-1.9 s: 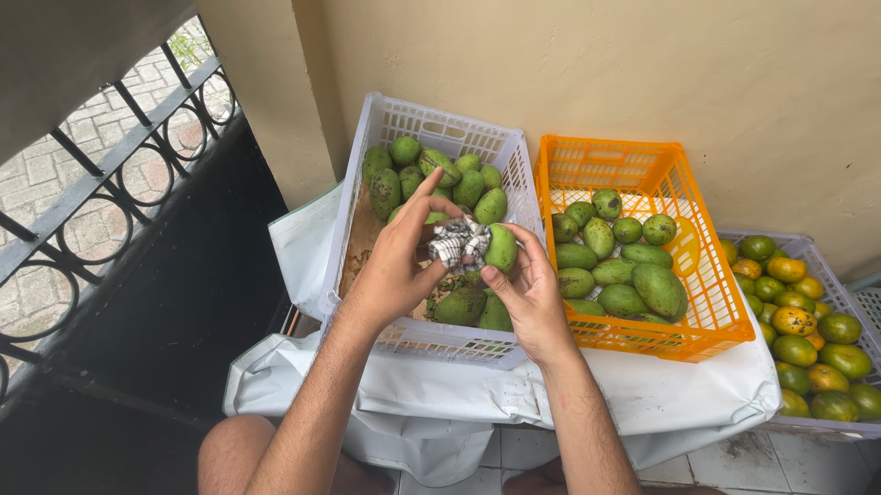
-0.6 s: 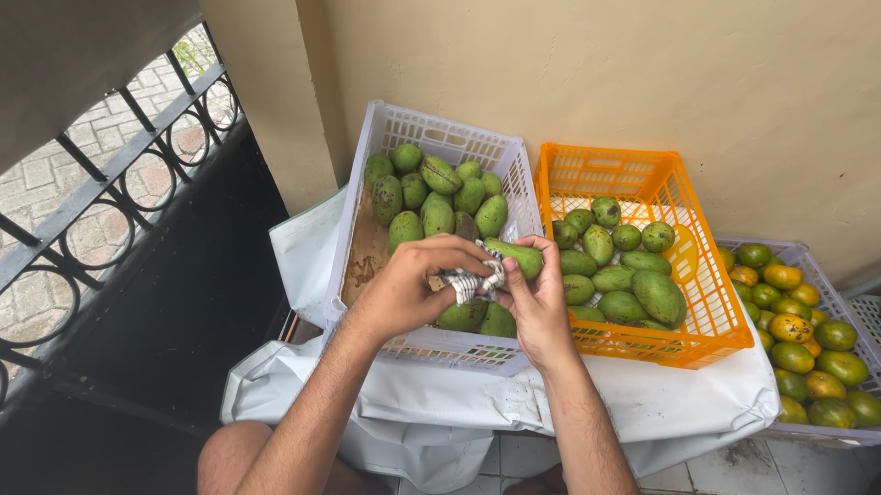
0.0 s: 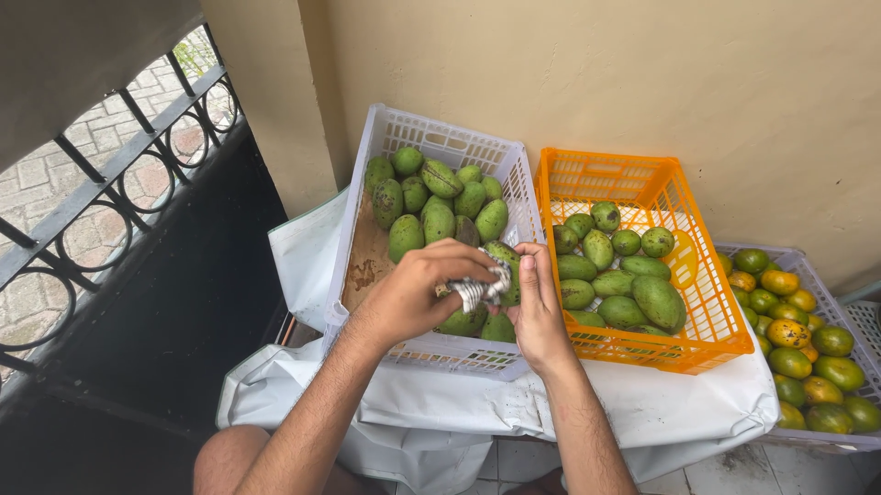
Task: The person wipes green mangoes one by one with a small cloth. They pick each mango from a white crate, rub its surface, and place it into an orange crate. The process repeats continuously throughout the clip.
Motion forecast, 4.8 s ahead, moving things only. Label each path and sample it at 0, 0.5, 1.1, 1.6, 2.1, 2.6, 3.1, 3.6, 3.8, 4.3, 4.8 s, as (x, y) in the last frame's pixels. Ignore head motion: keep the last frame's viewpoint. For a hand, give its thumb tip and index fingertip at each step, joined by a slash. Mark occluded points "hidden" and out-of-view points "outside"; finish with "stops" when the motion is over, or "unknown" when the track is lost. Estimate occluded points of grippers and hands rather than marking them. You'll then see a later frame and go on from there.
green mango: (505, 272) (506, 269) (506, 275) (513, 273) (522, 287) (523, 270) (514, 263) (520, 267) (519, 266) (507, 267) (508, 291)
left hand: (471, 293)/(498, 278) (465, 291)/(493, 278) (460, 285)/(491, 274) (454, 303)/(502, 288) (451, 289)/(501, 273) (448, 295)/(502, 282) (474, 292)/(513, 287) (463, 295)/(510, 289) (460, 288)/(508, 281) (455, 301)/(507, 291) (462, 293)/(507, 283)
right hand: (534, 259)/(513, 255) (522, 263)/(517, 253) (488, 281)/(516, 255) (495, 298)/(507, 252) (495, 286)/(517, 249) (489, 288)/(524, 252) (490, 290)/(520, 225) (513, 297)/(512, 231) (507, 292)/(505, 230) (491, 310)/(506, 227) (485, 314)/(492, 242)

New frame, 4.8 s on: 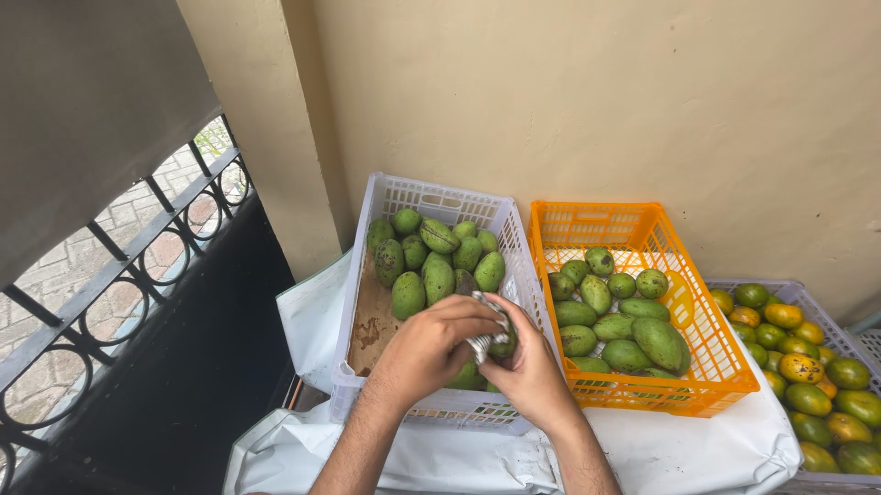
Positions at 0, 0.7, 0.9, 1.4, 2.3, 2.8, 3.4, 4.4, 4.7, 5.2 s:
green mango: (502, 340) (501, 355) (490, 344) (497, 334) (507, 317) (509, 313) (511, 312) (517, 330) (520, 332) (509, 319)
small black-and-white checked cloth: (486, 331) (487, 342) (472, 317) (475, 319) (470, 326) (477, 324) (499, 358) (478, 320) (483, 329) (472, 319)
left hand: (458, 344)/(500, 332) (457, 359)/(506, 350) (462, 334)/(491, 321) (467, 333)/(496, 325) (447, 344)/(496, 291) (465, 347)/(485, 294) (484, 368)/(514, 347) (458, 333)/(489, 301) (471, 345)/(496, 314) (472, 328)/(483, 297)
right hand: (482, 364)/(484, 293) (492, 362)/(485, 335) (465, 360)/(479, 318) (480, 350)/(483, 306) (487, 332)/(509, 296) (502, 335)/(520, 299) (534, 315)/(510, 282) (486, 342)/(512, 295) (485, 351)/(520, 311) (523, 321)/(508, 293)

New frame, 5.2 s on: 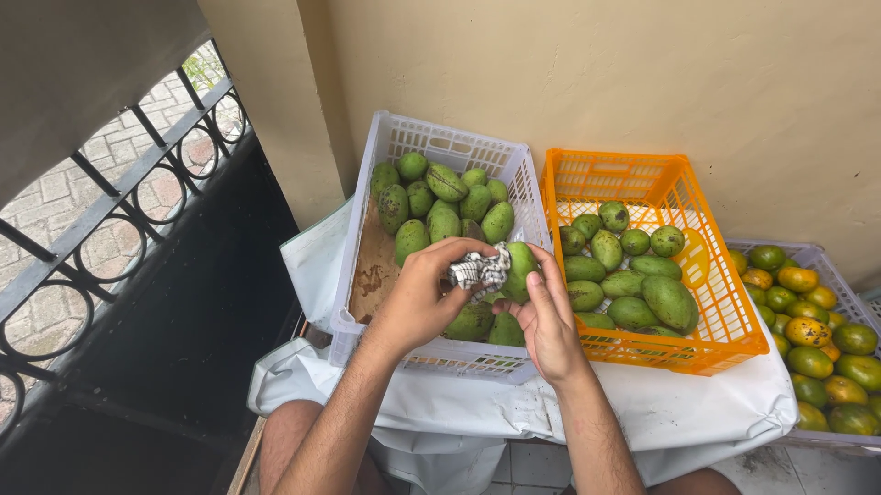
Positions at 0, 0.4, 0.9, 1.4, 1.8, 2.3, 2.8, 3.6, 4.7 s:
green mango: (519, 271) (528, 273) (508, 271) (539, 270) (540, 291) (533, 268) (515, 269) (515, 263) (539, 264)
small black-and-white checked cloth: (480, 269) (479, 266) (472, 260) (488, 290) (492, 298) (485, 279) (475, 271) (473, 266) (502, 316)
left hand: (480, 279)/(494, 247) (479, 277)/(494, 243) (475, 275)/(485, 239) (491, 303)/(504, 272) (493, 313)/(511, 285) (490, 290)/(502, 257) (478, 284)/(491, 252) (482, 274)/(489, 241) (478, 322)/(520, 295)
right hand: (533, 274)/(519, 244) (510, 287)/(532, 255) (527, 273)/(524, 237) (515, 278)/(537, 238) (522, 298)/(534, 269) (533, 278)/(546, 249) (488, 289)/(516, 230) (517, 278)/(517, 237) (549, 274)/(548, 241)

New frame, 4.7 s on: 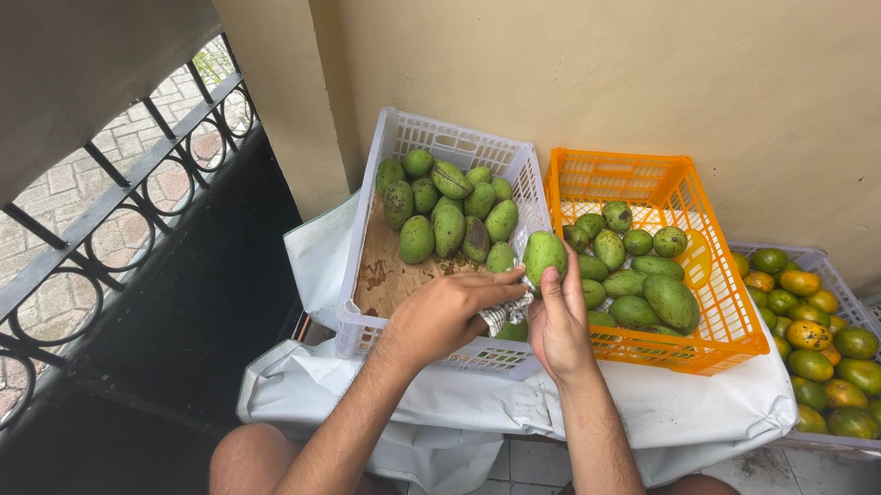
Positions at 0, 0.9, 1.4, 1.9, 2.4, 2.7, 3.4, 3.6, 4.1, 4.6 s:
green mango: (544, 260) (517, 284) (526, 282) (530, 291) (523, 285) (515, 282) (543, 278) (540, 270) (546, 270) (535, 275)
small black-and-white checked cloth: (507, 309) (492, 270) (505, 278) (515, 290) (506, 279) (496, 263) (507, 281) (501, 278) (493, 282) (493, 279)
left hand: (483, 315)/(525, 289) (480, 285)/(518, 243) (486, 297)/(521, 258) (483, 309)/(540, 283) (481, 290)/(521, 253) (464, 284)/(502, 235) (469, 302)/(531, 241) (468, 303)/(529, 245) (477, 293)/(511, 259) (478, 283)/(518, 252)
right hand: (553, 270)/(553, 238) (497, 293)/(533, 261) (521, 291)/(511, 251) (540, 277)/(524, 245) (533, 272)/(517, 244) (518, 282)/(521, 244) (530, 271)/(528, 242) (523, 274)/(545, 239) (521, 277)/(538, 247) (506, 283)/(524, 242)

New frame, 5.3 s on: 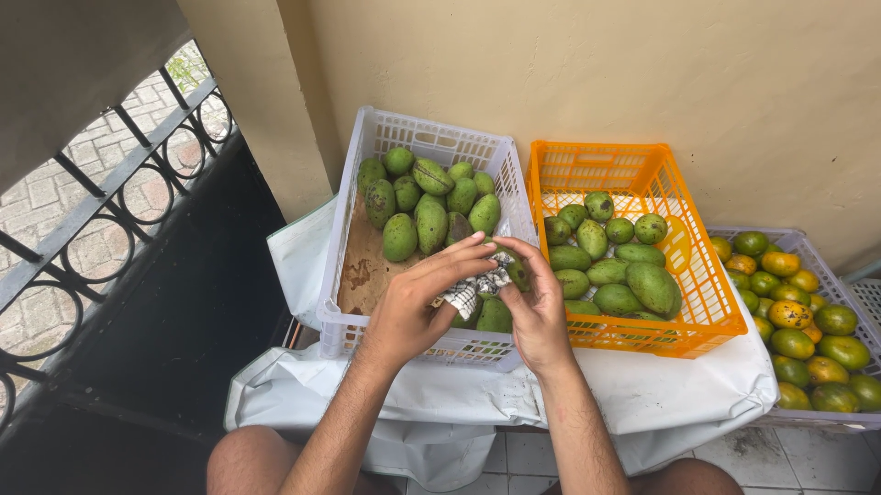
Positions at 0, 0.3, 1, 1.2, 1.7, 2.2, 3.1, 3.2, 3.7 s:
green mango: (513, 271) (513, 269) (510, 275) (512, 264) (515, 258) (515, 282) (505, 281) (508, 281) (642, 240)
small black-and-white checked cloth: (476, 285) (469, 270) (467, 263) (459, 260) (465, 272) (468, 274) (456, 258) (456, 259) (449, 250)
left hand: (462, 292)/(500, 265) (447, 281)/(488, 245) (449, 272)/(484, 238) (459, 259)/(477, 234) (471, 273)/(486, 249) (466, 280)/(489, 253) (441, 269)/(471, 232) (446, 270)/(469, 237) (425, 255)/(443, 229)
right hand: (500, 274)/(503, 236) (492, 279)/(521, 230) (485, 285)/(501, 242) (496, 277)/(521, 235) (498, 276)/(536, 244) (483, 287)/(500, 243) (487, 296)/(504, 253) (484, 300)/(504, 253) (665, 250)/(647, 229)

